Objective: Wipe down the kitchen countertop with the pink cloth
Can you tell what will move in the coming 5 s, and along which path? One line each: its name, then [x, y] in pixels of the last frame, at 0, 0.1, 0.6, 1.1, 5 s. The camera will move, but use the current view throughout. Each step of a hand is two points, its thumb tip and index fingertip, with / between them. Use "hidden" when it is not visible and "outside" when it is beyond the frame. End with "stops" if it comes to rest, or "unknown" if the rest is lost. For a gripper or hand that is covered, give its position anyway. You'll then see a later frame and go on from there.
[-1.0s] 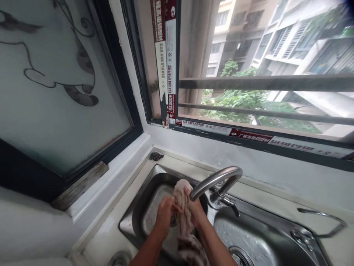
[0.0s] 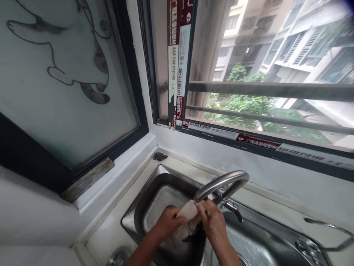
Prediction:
left hand: [186, 219]/[182, 222] [185, 216]/[180, 221] [181, 208]/[185, 206] [182, 207]/[186, 205] [177, 184]/[176, 189]
right hand: [198, 204]/[193, 202] [198, 204]/[194, 202] [198, 205]/[196, 199] [197, 204]/[190, 212] [201, 202]/[204, 204]

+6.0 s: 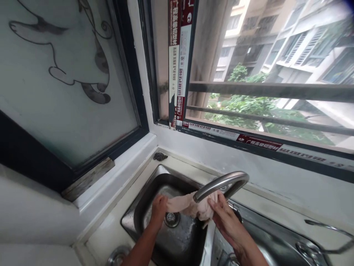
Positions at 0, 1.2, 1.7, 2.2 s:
pink cloth: [192, 205] [190, 207] [197, 216] [201, 211]
left hand: [168, 196]/[164, 203] [177, 201]/[176, 206] unknown
right hand: [212, 200]/[209, 188] [194, 198]/[194, 184] [209, 199]/[211, 185] [209, 198]/[204, 190]

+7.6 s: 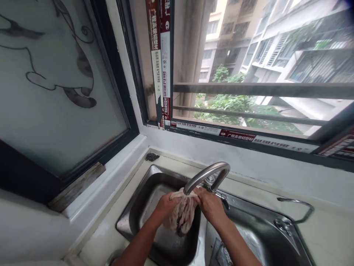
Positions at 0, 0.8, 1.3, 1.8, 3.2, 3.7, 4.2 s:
pink cloth: [182, 211] [184, 210] [180, 205] [170, 208] [173, 202] [177, 205] [192, 208]
left hand: [181, 199]/[182, 200] [180, 192]/[188, 196] [174, 185]/[181, 187] [163, 203]/[162, 207] [170, 197]/[163, 188] [185, 196]/[182, 191] [193, 188]/[195, 189]
right hand: [195, 196]/[189, 189] [196, 193]/[196, 209] [192, 191]/[174, 197] unknown

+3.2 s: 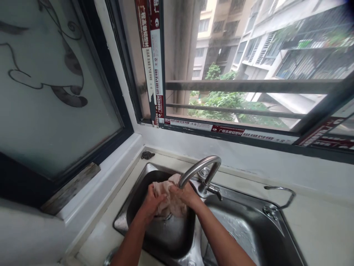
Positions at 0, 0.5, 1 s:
pink cloth: [169, 198] [173, 200] [187, 202]
left hand: [166, 193]/[159, 185] [180, 191]/[177, 187] [187, 183]/[189, 184]
right hand: [172, 188]/[171, 187] [169, 192]/[169, 191] [189, 197]/[192, 181]

